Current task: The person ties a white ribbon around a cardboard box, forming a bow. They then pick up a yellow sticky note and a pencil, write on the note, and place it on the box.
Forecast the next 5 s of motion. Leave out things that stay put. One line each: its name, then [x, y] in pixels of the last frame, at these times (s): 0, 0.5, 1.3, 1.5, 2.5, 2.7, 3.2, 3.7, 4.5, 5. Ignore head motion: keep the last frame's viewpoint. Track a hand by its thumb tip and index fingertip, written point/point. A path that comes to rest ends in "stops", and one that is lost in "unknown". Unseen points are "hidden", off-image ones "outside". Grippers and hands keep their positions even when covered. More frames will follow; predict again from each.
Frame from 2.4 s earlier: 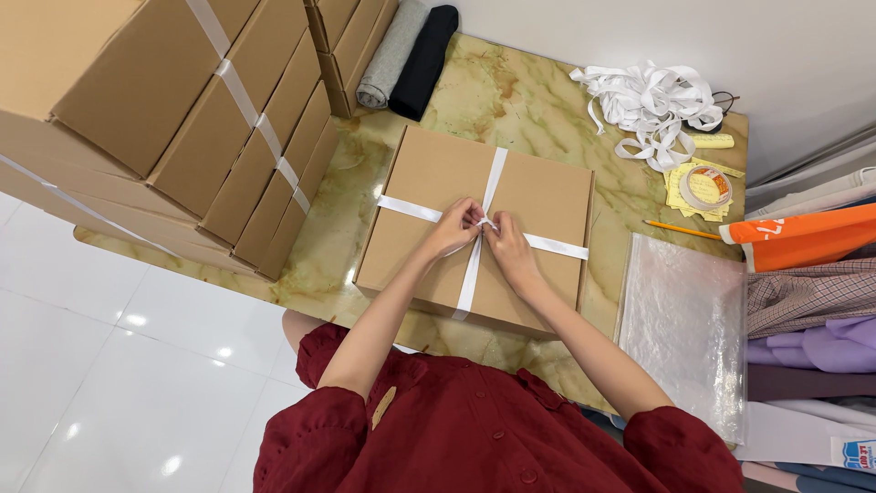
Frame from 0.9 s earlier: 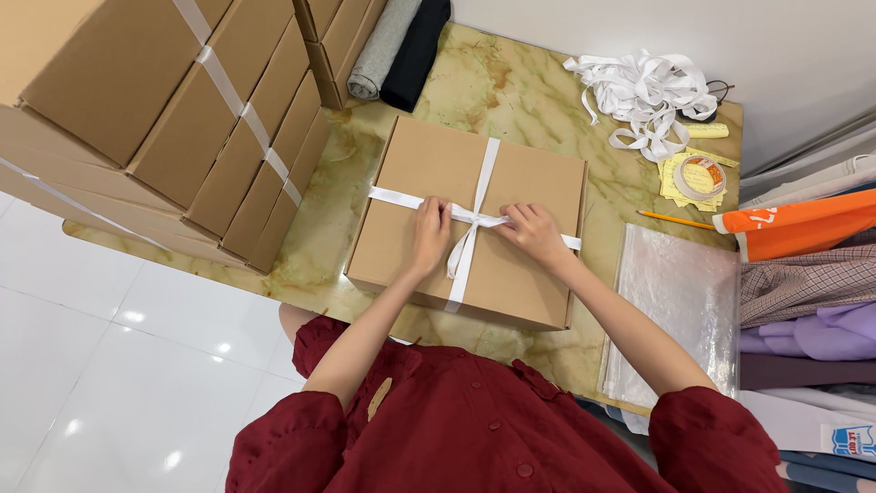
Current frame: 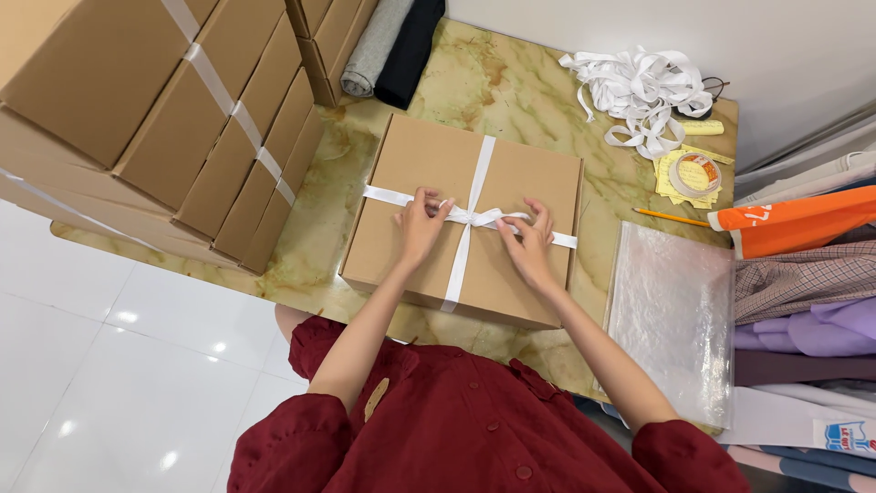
yellow pencil: [673, 218] [673, 218] [673, 218] [673, 218] [673, 218] [673, 218] [673, 218] [673, 218] [676, 211] [643, 159]
left hand: [452, 201]/[439, 198] [455, 205]/[451, 203] [444, 239]/[442, 239] [421, 236]/[415, 239] [386, 220]/[395, 215] [397, 212]/[394, 207] [469, 182]/[466, 157] [568, 144]/[559, 130] [548, 141]/[541, 148] [549, 140]/[542, 149]
right hand: [498, 223]/[500, 224] [489, 262]/[487, 254] [487, 246]/[493, 240] [500, 248]/[512, 247] [564, 242]/[568, 226] [559, 244]/[582, 228] [609, 235]/[605, 233] [645, 206]/[646, 184] [642, 190]/[645, 190] [638, 156]/[650, 158]

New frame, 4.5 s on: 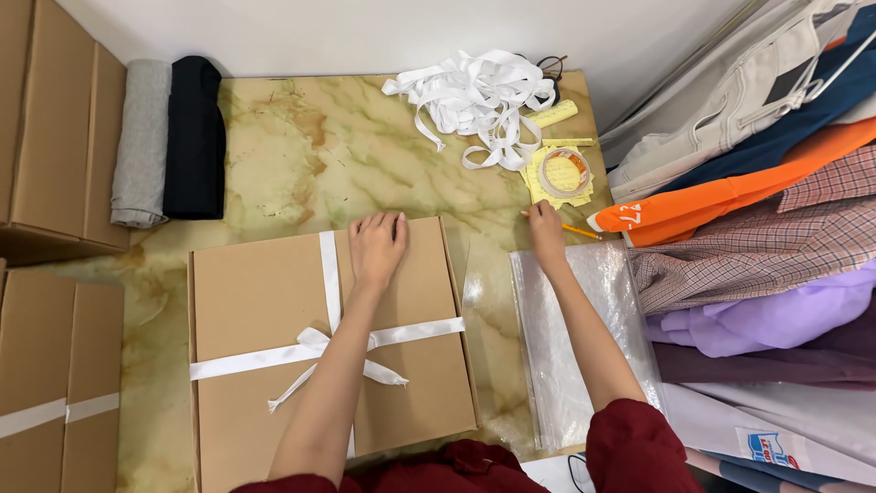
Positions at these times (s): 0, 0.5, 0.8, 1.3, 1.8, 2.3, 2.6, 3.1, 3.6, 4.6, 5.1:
yellow pencil: [567, 227] [517, 179] [540, 208] [589, 139] [557, 121] [577, 125] [525, 184] [460, 310] [421, 399] [367, 414] [364, 464]
yellow sticky note: [554, 114] [554, 114] [554, 114] [554, 114] [563, 113] [581, 106] [508, 142] [353, 264] [300, 360] [271, 352] [277, 395]
left hand: [401, 217]/[399, 221] [404, 213]/[402, 220] [399, 207]/[397, 219] [391, 168]/[397, 190] [393, 169]/[395, 194] [394, 167]/[397, 191] [392, 183]/[401, 184] [313, 275]/[312, 248] [261, 367]/[266, 363] [244, 413]/[230, 375] [269, 448]/[245, 419]
right hand: [527, 215]/[531, 213] [510, 182]/[524, 175] [549, 165]/[539, 156] [566, 111]/[565, 128] [550, 116]/[575, 110] [582, 104]/[600, 114] [513, 142]/[538, 156] [395, 283]/[428, 277] [346, 364]/[386, 361] [288, 366]/[328, 367] [279, 412]/[325, 410]

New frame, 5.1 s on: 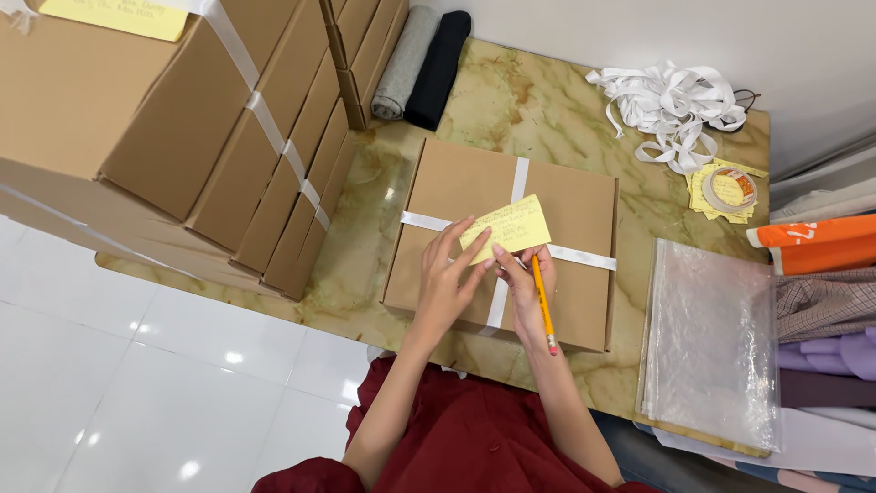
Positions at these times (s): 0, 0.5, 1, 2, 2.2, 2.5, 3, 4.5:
yellow pencil: [543, 301] [554, 310] [576, 299] [599, 285] [595, 284] [589, 275] [589, 280] [597, 281]
yellow sticky note: [506, 229] [512, 246] [512, 260] [528, 248] [527, 247] [522, 251] [521, 249] [536, 254]
left hand: [492, 260]/[492, 230] [490, 268]/[492, 248] [491, 265]/[497, 252] [513, 231]/[515, 230] [521, 242]/[518, 231] [513, 242]/[514, 236] [514, 242]/[512, 231] [533, 240]/[531, 232]
right hand: [498, 244]/[524, 258] [508, 251]/[527, 266] [536, 244]/[556, 259] [552, 235]/[578, 245] [540, 243]/[567, 249] [527, 233]/[566, 233] [533, 223]/[570, 238] [554, 225]/[582, 240]

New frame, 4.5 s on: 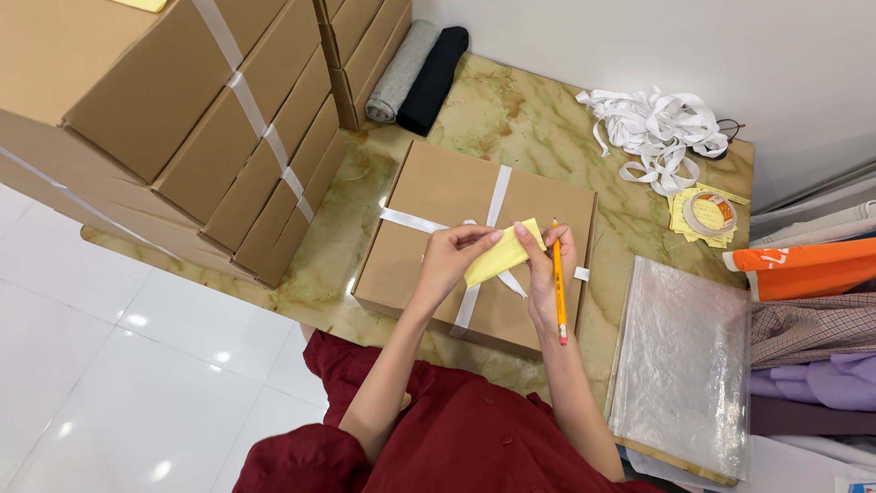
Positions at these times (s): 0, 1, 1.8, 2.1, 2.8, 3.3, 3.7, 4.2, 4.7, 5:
yellow pencil: [560, 282] [558, 281] [567, 282] [570, 281] [575, 280] [581, 283] [581, 286] [583, 289] [568, 279] [578, 278]
left hand: [500, 237]/[499, 230] [479, 245]/[482, 242] [516, 237]/[516, 237] [507, 241]/[508, 235] [499, 250]/[503, 243] [509, 246]/[510, 242] [513, 242]/[513, 241] [523, 240]/[528, 243] [517, 236]/[522, 236] [504, 234]/[509, 236]
right hand: [522, 224]/[549, 242] [528, 219]/[550, 240] [532, 216]/[558, 243] [526, 220]/[548, 241] [522, 224]/[549, 240] [527, 229]/[554, 247] [530, 228]/[558, 247] [534, 233]/[563, 252] [531, 224]/[558, 247] [544, 218]/[569, 243]

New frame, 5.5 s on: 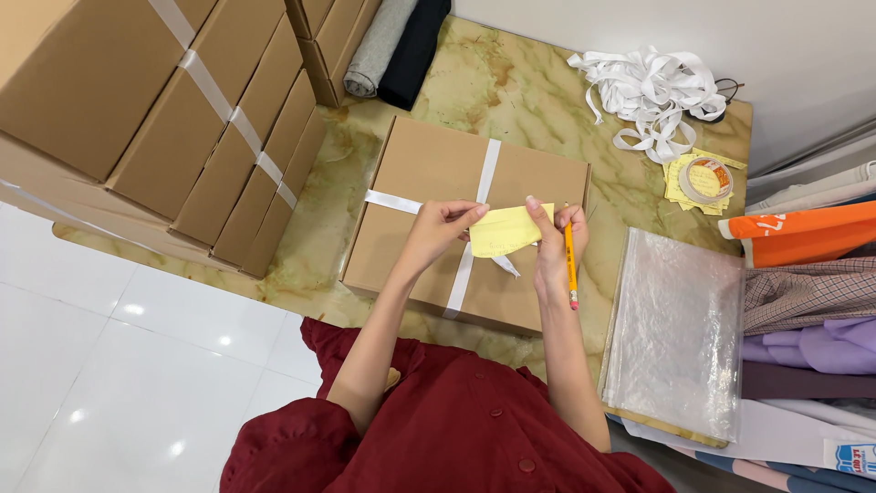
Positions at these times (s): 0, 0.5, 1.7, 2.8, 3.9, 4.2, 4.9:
yellow pencil: [571, 259] [558, 254] [523, 264] [546, 262] [552, 260] [550, 264] [561, 265]
yellow sticky note: [506, 230] [503, 234] [474, 243] [488, 225] [482, 214] [488, 217] [498, 209]
left hand: [486, 210]/[492, 208] [485, 216]/[490, 215] [472, 220]/[472, 226] [457, 218]/[457, 210] [450, 209]/[458, 210] [453, 209]/[459, 214] [468, 211]/[467, 198]
right hand: [535, 200]/[563, 223] [520, 207]/[556, 222] [484, 213]/[514, 225] [500, 224]/[537, 231] [512, 221]/[535, 232] [518, 218]/[542, 231] [537, 210]/[557, 229]

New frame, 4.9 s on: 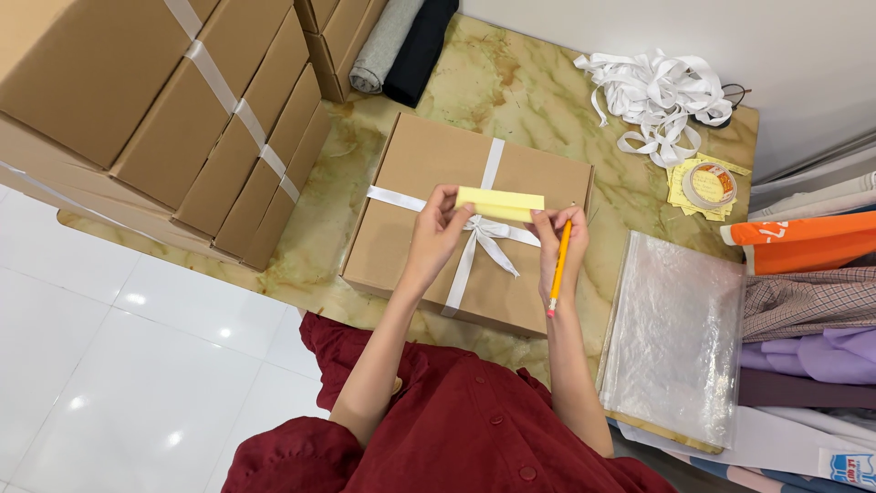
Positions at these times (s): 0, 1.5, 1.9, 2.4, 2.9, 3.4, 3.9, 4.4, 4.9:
yellow pencil: [561, 262] [565, 264] [564, 263] [572, 263] [566, 263] [564, 265] [547, 268] [534, 271] [542, 274]
yellow sticky note: [500, 204] [502, 206] [503, 207] [502, 212] [504, 216] [512, 191] [496, 213] [466, 222] [478, 203]
left hand: [470, 206]/[469, 192] [463, 197]/[464, 197] [463, 199]/[466, 196] [460, 202]/[464, 200] [486, 215]/[487, 208] [496, 226]/[507, 218] [492, 217]/[485, 197] [450, 196]/[447, 183] [436, 192]/[433, 189]
right hand: [538, 207]/[559, 226] [538, 201]/[567, 221] [539, 199]/[570, 217] [534, 206]/[558, 218] [537, 206]/[554, 221] [520, 208]/[540, 225] [506, 217]/[534, 228] [478, 237]/[513, 233] [506, 214]/[534, 231]

